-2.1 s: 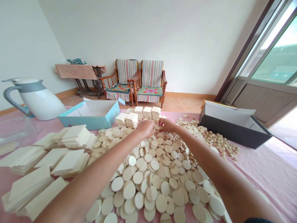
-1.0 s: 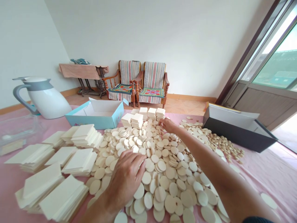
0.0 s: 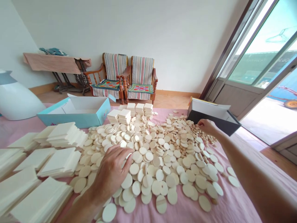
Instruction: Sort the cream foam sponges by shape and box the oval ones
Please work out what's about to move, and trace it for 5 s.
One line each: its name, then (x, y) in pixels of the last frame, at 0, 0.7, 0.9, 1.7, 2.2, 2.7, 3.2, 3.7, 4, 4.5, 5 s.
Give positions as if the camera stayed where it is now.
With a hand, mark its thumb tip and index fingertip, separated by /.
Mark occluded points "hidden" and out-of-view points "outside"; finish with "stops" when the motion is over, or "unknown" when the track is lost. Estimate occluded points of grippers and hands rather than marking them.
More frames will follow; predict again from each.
right hand: (199, 126)/(197, 127) (167, 128)/(163, 128) (158, 125)/(156, 125) (150, 127)/(149, 126) (151, 129)/(149, 128) (190, 123)/(191, 125) (164, 123)/(161, 123) (152, 121)/(151, 122) (151, 122)/(149, 122) (150, 130)/(146, 131) (171, 122)/(170, 122)

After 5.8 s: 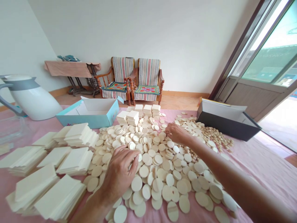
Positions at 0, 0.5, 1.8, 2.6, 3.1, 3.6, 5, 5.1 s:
left hand: (137, 157)/(141, 156) (137, 156)/(142, 155) (138, 157)/(142, 156) (138, 156)/(142, 153) (182, 192)/(181, 170) (169, 159)/(170, 153) (178, 152)/(174, 146) (182, 152)/(176, 146)
right hand: (169, 134)/(167, 135) (164, 133)/(160, 134) (167, 133)/(164, 134) (207, 128)/(206, 128) (201, 135)/(198, 134) (183, 152)/(179, 141) (180, 157)/(176, 152) (180, 157)/(178, 155)

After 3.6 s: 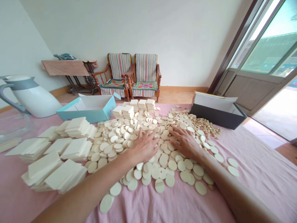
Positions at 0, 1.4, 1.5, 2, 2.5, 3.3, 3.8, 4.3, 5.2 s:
small tan foam pieces: hidden (163, 137) (164, 138) hidden hidden hidden (166, 137) (161, 129) (186, 116)
left hand: (158, 146)/(160, 142) (166, 139)/(163, 135) (169, 139)/(165, 135) (160, 134)/(163, 132) (151, 136)/(150, 136) (145, 132)/(149, 135) (147, 135)/(151, 137) (144, 141)/(147, 139) (143, 140)/(146, 140)
right hand: (172, 141)/(169, 132) (167, 143)/(164, 139) (167, 143)/(165, 142) (174, 140)/(170, 139) (168, 143)/(165, 143) (172, 135)/(168, 135) (167, 136)/(165, 138) (163, 130)/(162, 131) (186, 119)/(184, 120)

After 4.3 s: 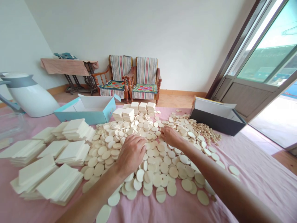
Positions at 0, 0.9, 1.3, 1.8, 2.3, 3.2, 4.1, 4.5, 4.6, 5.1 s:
cream oval sponge: hidden hidden hidden hidden hidden hidden hidden (186, 122) (186, 123) (163, 126)
small tan foam pieces: (162, 134) (188, 121) (199, 118) hidden hidden hidden hidden hidden hidden hidden
right hand: (164, 134)/(163, 136) (188, 124)/(186, 125) (198, 119)/(197, 120) (172, 128)/(171, 128) (167, 122)/(166, 124) (163, 116)/(162, 116) (177, 133)/(174, 129) (183, 123)/(184, 124) (184, 123)/(184, 125) (161, 127)/(161, 128)

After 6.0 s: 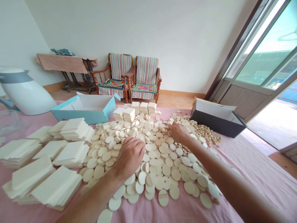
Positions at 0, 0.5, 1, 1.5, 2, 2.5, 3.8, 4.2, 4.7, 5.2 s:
bunch of cream oval sponges: hidden (167, 169) (167, 169) (167, 169) (169, 172) (161, 165) (148, 152) (145, 150) hidden hidden
left hand: (144, 146)/(147, 148) (159, 154)/(162, 152) (163, 150)/(166, 150) (158, 146)/(160, 147) (183, 195)/(189, 181) (173, 172)/(178, 167) (161, 155)/(163, 151) (157, 153)/(157, 148) (151, 151)/(154, 144) (150, 150)/(153, 149)
right hand: (170, 131)/(170, 131) (164, 132)/(161, 133) (173, 135)/(169, 135) (176, 139)/(172, 138) (190, 130)/(187, 130) (194, 133)/(191, 131) (195, 135)/(192, 131) (187, 140)/(185, 143) (172, 119)/(171, 119) (167, 116)/(172, 115)

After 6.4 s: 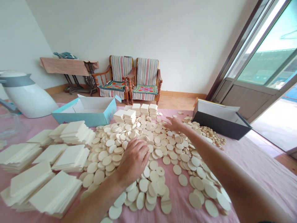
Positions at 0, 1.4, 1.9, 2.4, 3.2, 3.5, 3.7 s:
left hand: (149, 151)/(151, 153) (147, 149)/(149, 151) (146, 150)/(149, 151) (146, 150)/(149, 152) (176, 144)/(176, 139) (177, 140)/(177, 134) (176, 137)/(177, 136)
right hand: (164, 126)/(166, 118) (169, 129)/(168, 128) (173, 135)/(165, 132) (169, 133)/(166, 134) (202, 135)/(199, 135) (205, 136)/(201, 136) (206, 137)/(201, 137)

